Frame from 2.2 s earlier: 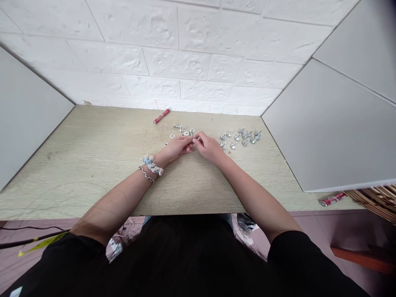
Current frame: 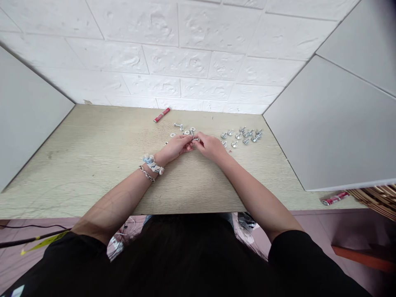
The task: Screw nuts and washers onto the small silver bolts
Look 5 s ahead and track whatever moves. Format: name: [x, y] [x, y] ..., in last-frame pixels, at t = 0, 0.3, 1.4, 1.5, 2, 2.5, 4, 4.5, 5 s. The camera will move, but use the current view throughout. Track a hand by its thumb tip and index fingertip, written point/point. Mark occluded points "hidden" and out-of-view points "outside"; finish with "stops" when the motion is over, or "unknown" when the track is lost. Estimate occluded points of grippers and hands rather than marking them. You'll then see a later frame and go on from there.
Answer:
left hand: [197, 135]/[195, 144] [197, 136]/[195, 144] [198, 137]/[195, 145] [198, 137]/[195, 145] [200, 137]/[196, 146] [199, 137]/[195, 145] [195, 137]/[195, 145] [191, 143]/[200, 138] [192, 143]/[197, 140]

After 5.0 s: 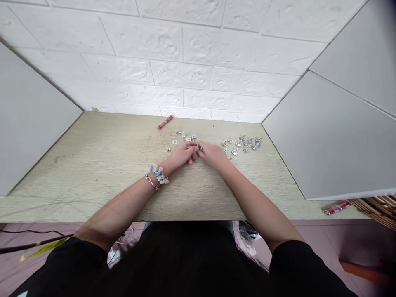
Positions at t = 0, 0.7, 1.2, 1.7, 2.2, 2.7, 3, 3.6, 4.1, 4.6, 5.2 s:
silver bolt with washer and nut: [197, 148] [225, 130] stops
small silver bolt: [193, 139] [193, 139] [193, 139] [193, 141] [194, 143] [197, 149] stops
left hand: [193, 150]/[198, 147] [194, 151]/[199, 152] [193, 147]/[199, 148] [192, 153]/[200, 146] [198, 155]/[201, 155] [195, 152]/[199, 152] [196, 153]/[200, 154] [193, 151]/[198, 148] [190, 144]/[190, 140] [184, 146]/[183, 140] [180, 145]/[177, 144]
right hand: [199, 150]/[199, 148] [218, 146]/[216, 147] [216, 149]/[208, 148] [200, 151]/[199, 151] [201, 148]/[198, 149] [197, 154]/[196, 151] [200, 152]/[199, 154] [197, 148]/[195, 149] stops

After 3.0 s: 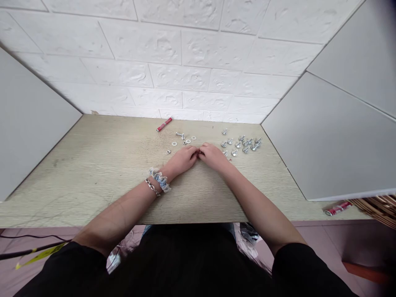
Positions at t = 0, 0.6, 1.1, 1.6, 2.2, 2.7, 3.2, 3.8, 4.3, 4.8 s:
left hand: [196, 154]/[199, 156] [193, 152]/[197, 150] [190, 146]/[190, 142] [183, 148]/[183, 142] [180, 147]/[176, 146] [180, 146]/[177, 145] [184, 144]/[182, 145] [195, 151]/[199, 151] stops

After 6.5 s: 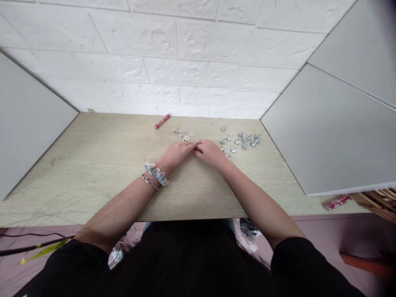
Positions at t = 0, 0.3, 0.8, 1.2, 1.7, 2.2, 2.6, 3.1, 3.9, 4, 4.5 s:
right hand: [194, 150]/[192, 151] [193, 151]/[191, 151] [194, 151]/[191, 151] [194, 151]/[191, 152] [194, 152]/[196, 154] [200, 163]/[202, 156] [206, 156]/[202, 159] [203, 147]/[197, 147] [199, 145]/[192, 144] [199, 145]/[191, 144] [198, 144]/[193, 141]

